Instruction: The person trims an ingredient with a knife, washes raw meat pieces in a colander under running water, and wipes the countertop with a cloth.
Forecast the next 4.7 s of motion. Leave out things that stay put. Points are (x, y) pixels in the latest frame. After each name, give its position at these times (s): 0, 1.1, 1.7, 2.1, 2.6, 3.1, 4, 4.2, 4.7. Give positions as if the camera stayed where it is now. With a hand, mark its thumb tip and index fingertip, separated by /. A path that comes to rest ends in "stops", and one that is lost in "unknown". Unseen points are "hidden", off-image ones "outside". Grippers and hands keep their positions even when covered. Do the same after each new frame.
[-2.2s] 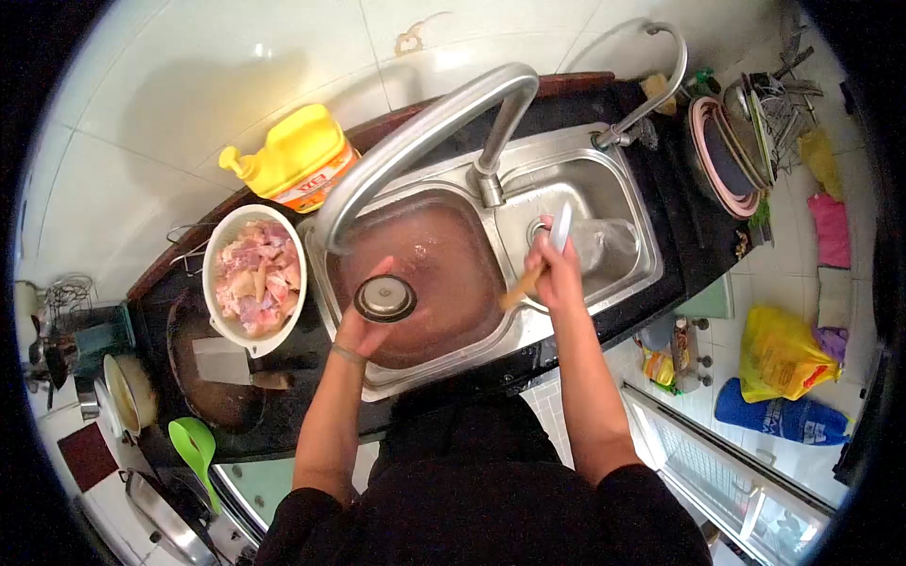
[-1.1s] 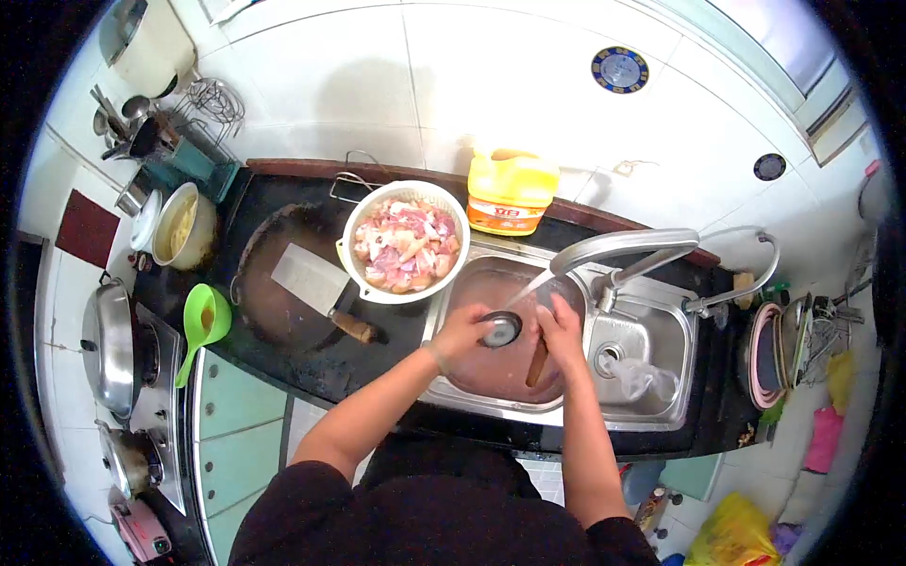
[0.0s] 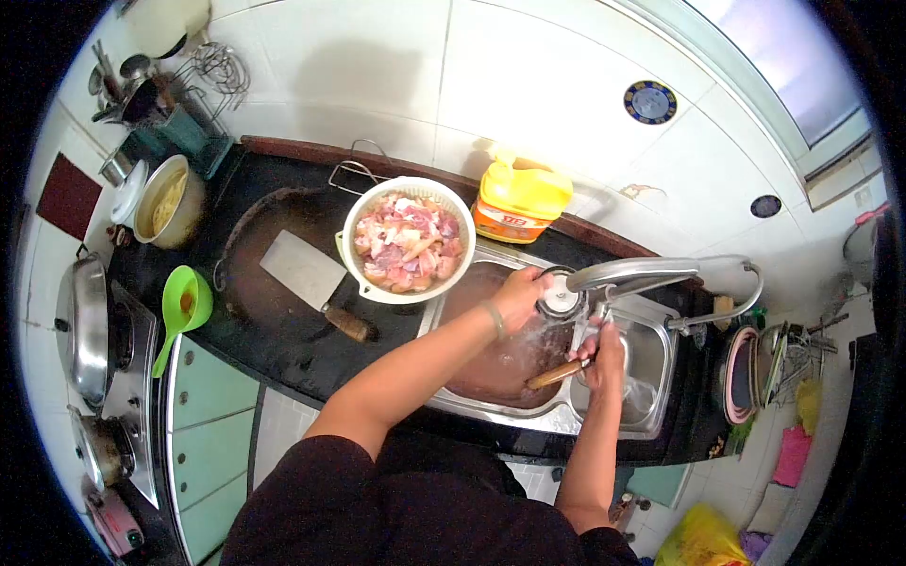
round metal sink strainer plug: (559, 294) (542, 313) (557, 328) (559, 326) (565, 327) (559, 330) (563, 321) (562, 319) (556, 314)
small wooden-handled knife: (578, 364) (579, 383) (602, 412) (600, 425) (602, 418) (604, 380) (587, 342) (575, 344) (577, 333)
left hand: (552, 277)/(557, 281) (544, 267)/(580, 291) (563, 283)/(593, 306) (559, 278)/(595, 300) (573, 287)/(600, 301) (566, 291)/(594, 306) (569, 305)/(570, 317) (572, 300)/(576, 311) (560, 289)/(571, 295)
right hand: (602, 325)/(587, 323) (592, 356)/(589, 344) (573, 378)/(576, 367) (579, 380)/(584, 372) (584, 374)/(591, 368) (595, 378)/(601, 370) (582, 328)/(588, 324) (571, 330)/(589, 311) (569, 321)/(581, 307)

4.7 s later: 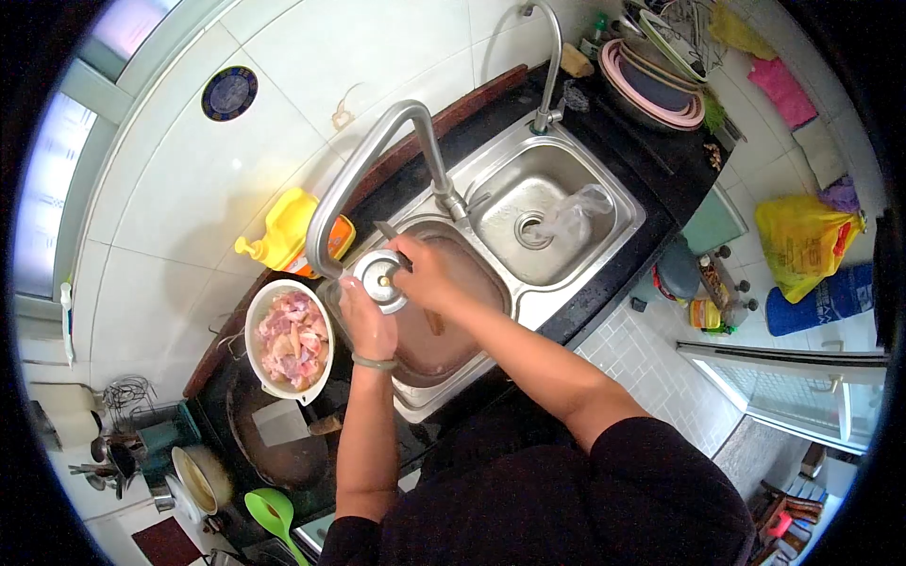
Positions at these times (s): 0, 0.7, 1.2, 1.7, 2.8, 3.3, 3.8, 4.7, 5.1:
round metal sink strainer plug: (382, 280) (370, 286) (362, 290) (575, 195) (559, 75) stops
small wooden-handled knife: (411, 272) (405, 277) (393, 296) (585, 237) hidden (600, 114) (594, 172) (568, 309) (656, 286)
clear plastic bag: (573, 216) (573, 216) (573, 216) (573, 216) (573, 216) (573, 216) (543, 244) (544, 310) (538, 280)
steel wool scrubber: (575, 98) (575, 98) (575, 98) (575, 98) (573, 96) (542, 68) stops
left hand: (341, 277)/(370, 258) (321, 287)/(355, 260) (334, 271)/(357, 264) (376, 238)/(394, 264) (390, 271)/(390, 275) (359, 262)/(378, 272) (397, 294)/(409, 302) (530, 307)/(543, 295) (527, 289)/(523, 276)
right hand: (389, 276)/(389, 253) (378, 269)/(372, 264) (378, 303)/(381, 282) (581, 201)/(586, 201) (577, 104)/(581, 92) (591, 103)/(594, 83) (550, 254)/(549, 240) (558, 311)/(548, 290) (652, 263)/(640, 267)

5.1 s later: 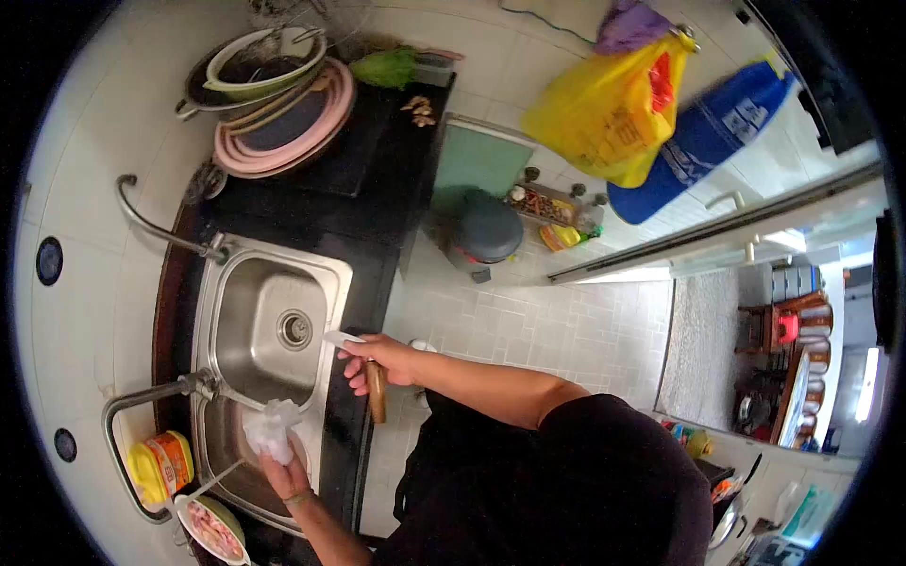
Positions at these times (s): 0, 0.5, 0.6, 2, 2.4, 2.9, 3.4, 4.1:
small wooden-handled knife: (369, 368) (368, 403) (373, 392) (511, 333) (384, 447) (297, 450) (286, 430) (285, 468)
clear plastic bag: (272, 429) (354, 408) (362, 399) hidden hidden hidden hidden hidden
left hand: (269, 442)/(265, 426) (352, 411)/(340, 390) (352, 401)/(337, 379) (356, 409)/(331, 392) (331, 538)/(311, 545) (306, 505)/(289, 512) (284, 486)/(273, 479) (194, 475)/(199, 471)
right hand: (343, 355)/(340, 360) (361, 421)/(346, 389) (366, 404)/(355, 379) (489, 323)/(484, 317) (374, 452)/(368, 446) (294, 459)/(293, 452) (278, 437)/(278, 430) (275, 467)/(275, 463)

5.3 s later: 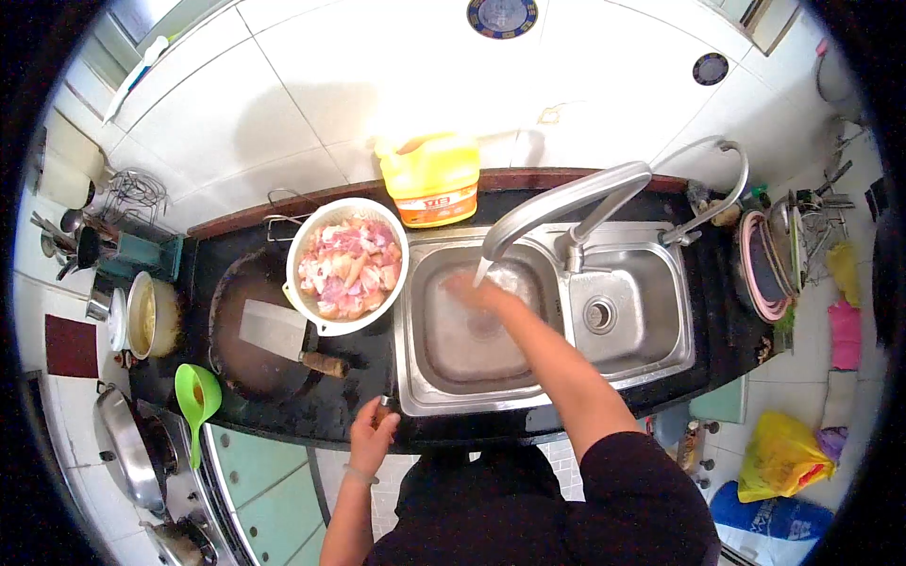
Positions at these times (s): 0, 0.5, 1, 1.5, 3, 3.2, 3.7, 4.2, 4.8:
small wooden-handled knife: (382, 409) (407, 349) (460, 386) outside hidden hidden hidden hidden hidden
white colander and green basin with raw meat: (348, 265) (348, 265) (348, 265) (348, 265) (365, 279) (433, 304) (494, 318) (473, 324) (482, 328)
left hand: (394, 416)/(384, 403) (402, 384)/(398, 365) (455, 400)/(447, 379) outside (376, 332)/(366, 307) (424, 364)/(412, 333) (477, 365)/(466, 339) (458, 378)/(446, 345) (459, 377)/(451, 347)
right hand: (455, 288)/(447, 278) (593, 259)/(590, 267) (456, 403)/(450, 353) (503, 377)/(514, 336) (594, 278)/(593, 262) (529, 266)/(514, 265) (447, 310)/(454, 291) (469, 326)/(467, 304) (464, 313)/(467, 305)

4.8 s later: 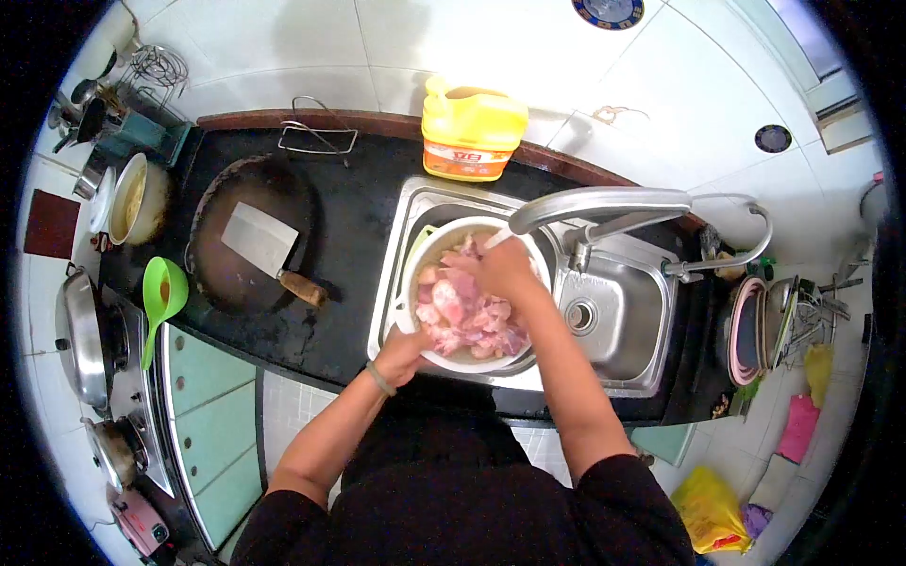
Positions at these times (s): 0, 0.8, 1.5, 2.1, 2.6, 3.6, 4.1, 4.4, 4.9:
white colander and green basin with raw meat: (474, 296) (474, 291) (466, 284) (468, 282) (468, 286) (433, 294) (467, 276) stops
left hand: (439, 339)/(438, 306) (440, 334)/(439, 304) (431, 333)/(432, 298) (435, 333)/(435, 299) (434, 335)/(434, 303) (409, 345)/(411, 314) (443, 303)/(441, 292) (435, 296)/(419, 287) (458, 255)/(436, 228)
right hand: (461, 276)/(466, 268) (435, 301)/(429, 275) (475, 208)/(476, 212) (455, 274)/(471, 254) (437, 272)/(434, 267) (414, 298)/(412, 281) (499, 286)/(496, 277) (499, 272)/(500, 270) (466, 273)/(467, 250)

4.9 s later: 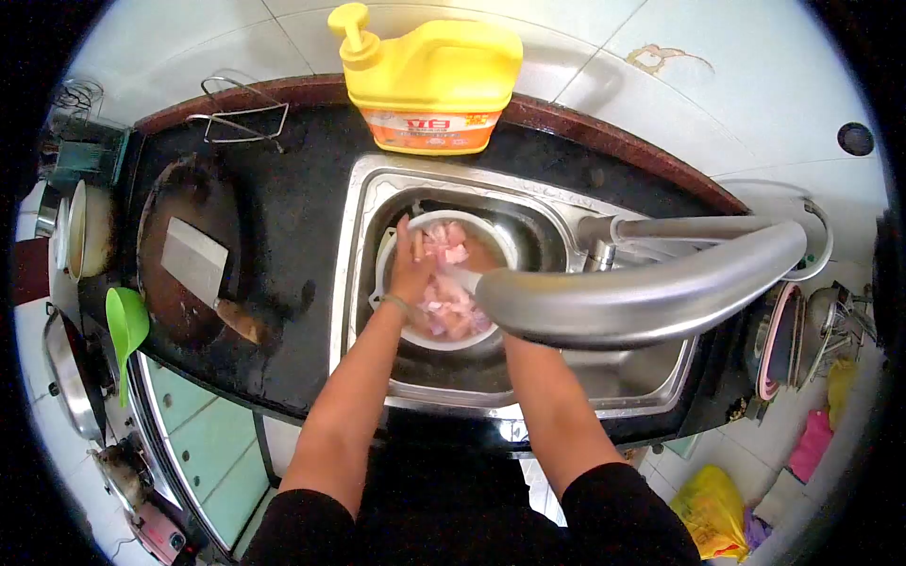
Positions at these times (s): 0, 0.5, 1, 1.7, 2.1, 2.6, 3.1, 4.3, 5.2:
left hand: (435, 254)/(405, 219) (445, 293)/(432, 258) (429, 282)/(428, 265) (422, 287)/(429, 264) (432, 296)/(421, 265) (445, 284)/(449, 243) (441, 294)/(440, 267) (430, 323)/(430, 274) (412, 322)/(415, 306)
right hand: (450, 270)/(451, 239) (448, 324)/(445, 277) (456, 292)/(447, 266) (465, 278)/(477, 258) (465, 314)/(472, 285) (458, 269)/(459, 242) (458, 312)/(457, 284) (445, 333)/(446, 300) (488, 328)/(474, 304)

